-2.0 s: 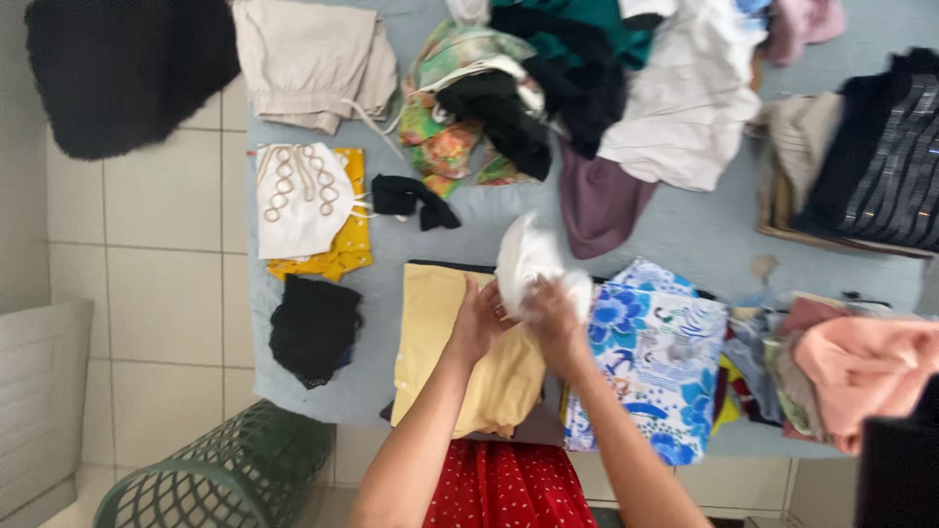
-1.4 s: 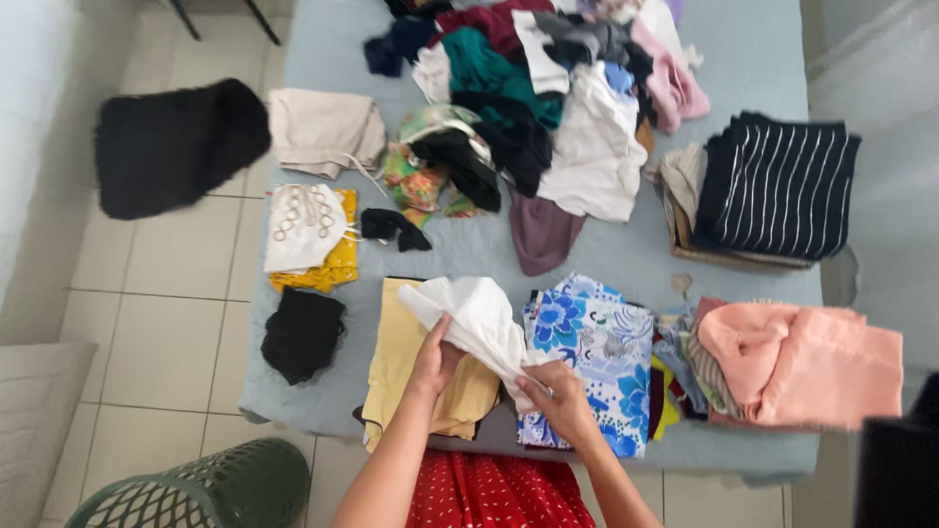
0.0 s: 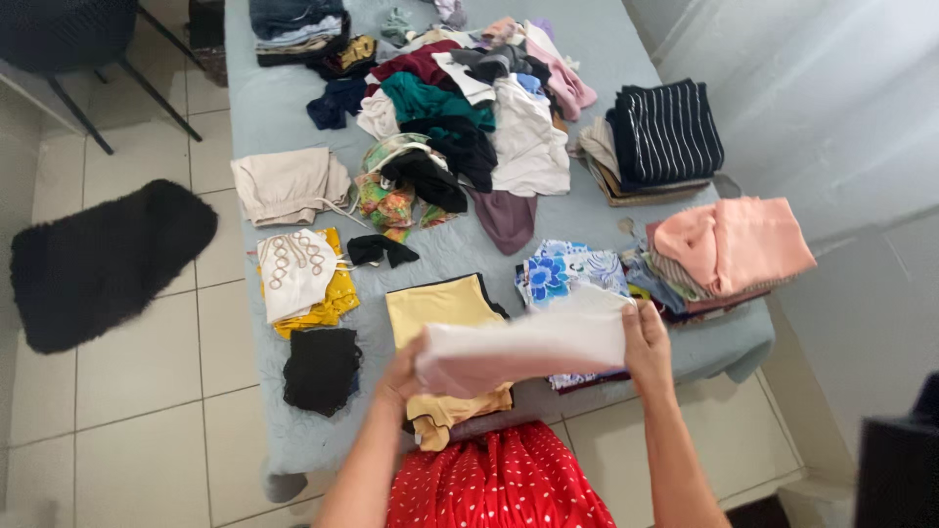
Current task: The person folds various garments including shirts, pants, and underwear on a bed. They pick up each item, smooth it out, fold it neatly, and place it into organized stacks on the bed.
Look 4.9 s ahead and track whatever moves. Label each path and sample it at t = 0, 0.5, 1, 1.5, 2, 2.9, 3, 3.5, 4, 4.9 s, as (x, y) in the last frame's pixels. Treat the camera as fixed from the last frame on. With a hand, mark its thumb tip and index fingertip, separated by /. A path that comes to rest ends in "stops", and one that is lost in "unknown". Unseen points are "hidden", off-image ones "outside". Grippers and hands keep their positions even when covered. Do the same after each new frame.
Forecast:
white ribbed top: (525, 346) (525, 293) (534, 283) (534, 351) (540, 404) (597, 353) (611, 352) (585, 307) (580, 293) (619, 303)
left hand: (428, 326)/(455, 328) (415, 249)/(406, 230) (405, 293)/(417, 278) (476, 325)/(476, 330) (516, 374)/(505, 347) (565, 386)/(560, 370) (581, 377)/(568, 365) (544, 279)/(534, 276) (494, 236)/(468, 241) (519, 270)/(516, 265)
right hand: (629, 306)/(619, 311) (646, 244)/(647, 239) (657, 294)/(655, 273) (599, 316)/(602, 326) (559, 385)/(538, 358) (644, 345)/(640, 336) (652, 338)/(648, 335) (600, 260)/(601, 260) (550, 293)/(562, 261) (508, 215)/(501, 214)

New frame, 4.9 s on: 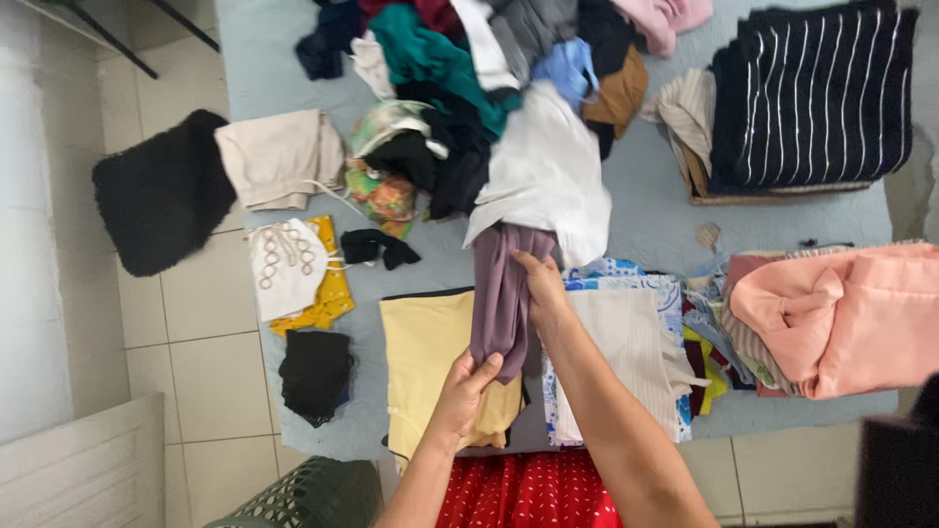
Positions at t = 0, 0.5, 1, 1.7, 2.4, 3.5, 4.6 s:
mauve shorts: (503, 293) (484, 430) (454, 415) (404, 504) outside outside outside
left hand: (496, 356)/(505, 335) (409, 328)/(460, 307) (360, 356)/(407, 338) (403, 432)/(447, 404) outside/(469, 496) (408, 498)/(394, 462) (606, 439)/(616, 390)
right hand: (514, 252)/(510, 244) (524, 454)/(518, 404) (547, 428)/(561, 421) (474, 459)/(478, 432) outside (899, 504)/outside outside/(901, 469)

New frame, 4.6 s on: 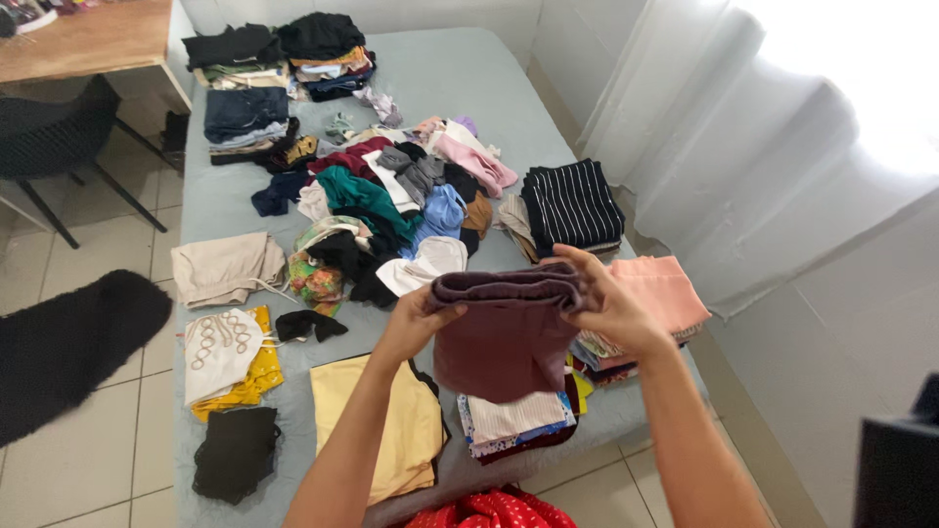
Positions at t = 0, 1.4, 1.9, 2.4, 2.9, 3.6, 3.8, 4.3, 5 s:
mauve shorts: (503, 330) (485, 373) (496, 363) (563, 248) (551, 194) (546, 197) (545, 199) (554, 202) (600, 198)
white T-shirt: (423, 268) (423, 268) (423, 268) (423, 268) (423, 268) (423, 268) (423, 268) (423, 268) (393, 294)
left hand: (467, 312)/(468, 290) (473, 339)/(497, 351) (460, 303)/(485, 325) (513, 199)/(524, 208) (534, 213)/(528, 232) (527, 201)/(513, 191) (530, 211)/(510, 197) (527, 217)/(515, 200) (408, 334)/(398, 347)
right hand: (570, 323)/(562, 255) (518, 367)/(510, 342) (553, 313)/(540, 308) (606, 187)/(599, 188) (600, 196)/(596, 191) (586, 168)/(591, 149) (543, 195)/(545, 167) (538, 207)/(542, 169) (517, 219)/(519, 173)

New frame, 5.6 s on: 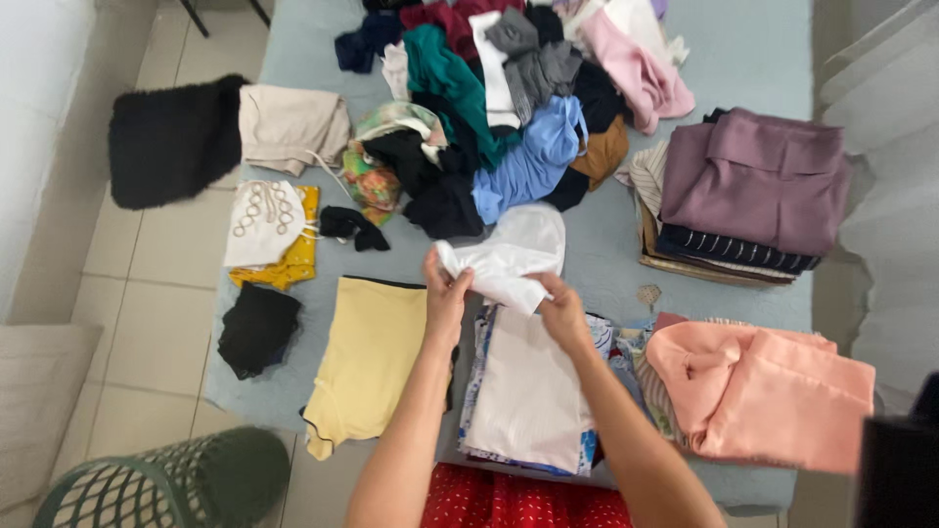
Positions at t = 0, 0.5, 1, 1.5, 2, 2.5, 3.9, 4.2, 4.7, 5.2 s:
white T-shirt: (511, 258) (511, 293) (439, 283) (351, 284) (378, 383) (429, 357) (176, 276) (180, 281) (52, 367) outside
left hand: (468, 272)/(441, 249) (429, 283)/(418, 272) (256, 254)/(252, 248) (123, 220)/(125, 219) (341, 447)/(363, 452) (291, 245)/(347, 263) outside outside/(1, 163) outside outside
right hand: (528, 297)/(521, 279) (592, 254)/(578, 246) (683, 233)/(665, 220) (669, 243)/(657, 223) (449, 316)/(438, 303) (462, 301)/(446, 292) (403, 227)/(402, 218) (379, 270)/(389, 235) (367, 399)/(370, 390) outside

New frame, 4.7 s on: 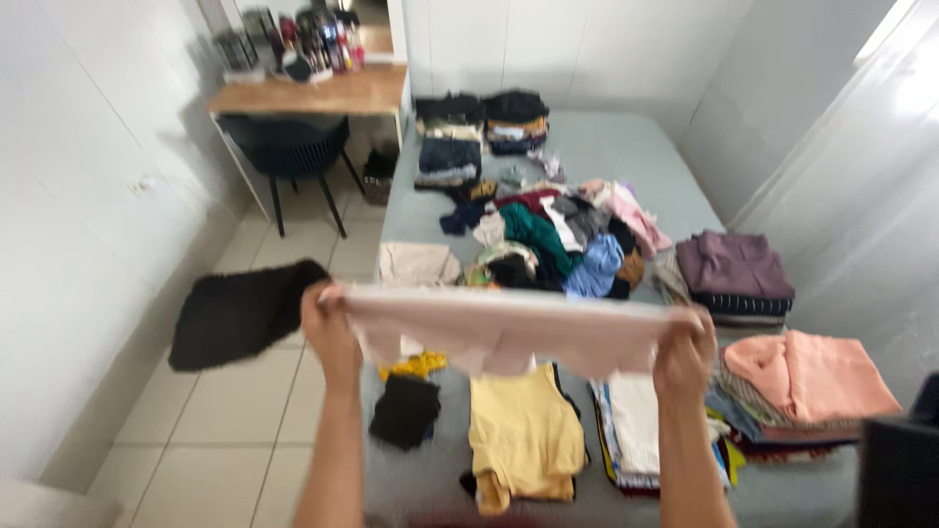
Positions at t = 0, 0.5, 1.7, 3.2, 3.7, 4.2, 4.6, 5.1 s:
white T-shirt: (506, 331) (464, 445) (528, 437) (501, 480) (483, 471) (491, 493) (487, 485) (514, 493)
black top: (550, 276) (550, 276) (550, 276) (550, 276) (550, 276) (550, 276) (550, 276) (520, 246)
left hand: (339, 290)/(338, 291) (420, 338)/(430, 338) (443, 436)/(472, 421) (463, 390)/(456, 376) (456, 366)/(452, 360) (507, 442)/(485, 413) (499, 434)/(478, 404) (491, 386)/(482, 385)
right hand: (682, 314)/(679, 312) (471, 339)/(477, 327) (543, 368)/(552, 366) (542, 376)/(547, 372) (521, 366)/(525, 363) (501, 415)/(508, 390) (509, 388)/(525, 370) (516, 323)/(522, 325)

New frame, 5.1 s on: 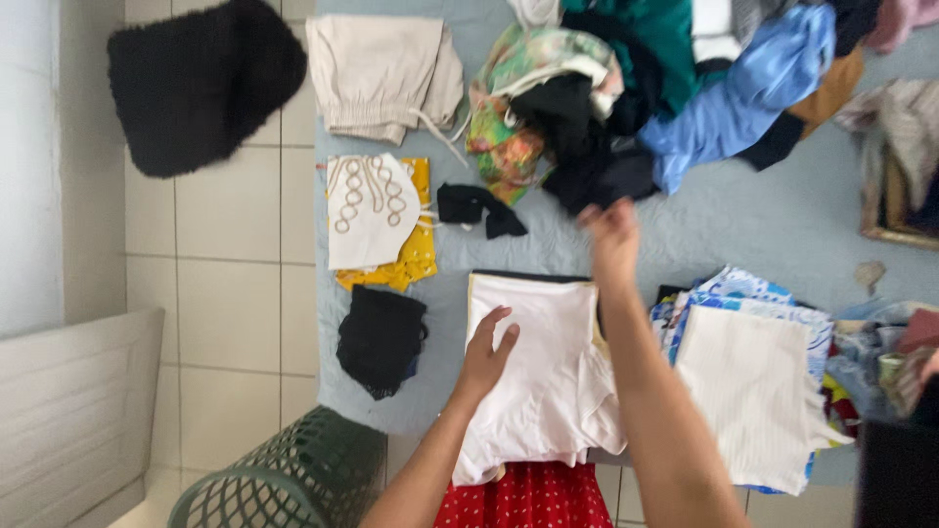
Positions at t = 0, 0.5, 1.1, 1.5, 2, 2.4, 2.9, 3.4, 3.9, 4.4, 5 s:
black top: (602, 176) (583, 228) (568, 299) (527, 399) (447, 513) (430, 485) (432, 486) (431, 500) (551, 436) (676, 504) outside
left hand: (515, 331)/(507, 310) (519, 298)/(520, 284) (473, 379)/(501, 368) (401, 464)/(415, 457) outside (395, 414)/(408, 372) (406, 427)/(431, 384) (337, 386)/(385, 374) (338, 265)/(356, 250) (386, 237)/(415, 225) (458, 523)/(452, 504)
right hand: (592, 208)/(602, 212) (562, 340)/(557, 319) (590, 269)/(576, 246) (620, 314)/(634, 291) (626, 400)/(601, 373) (552, 505)/(561, 457) (553, 519)/(584, 470) (713, 526)/(720, 482) (928, 491)/(938, 457) outside outside

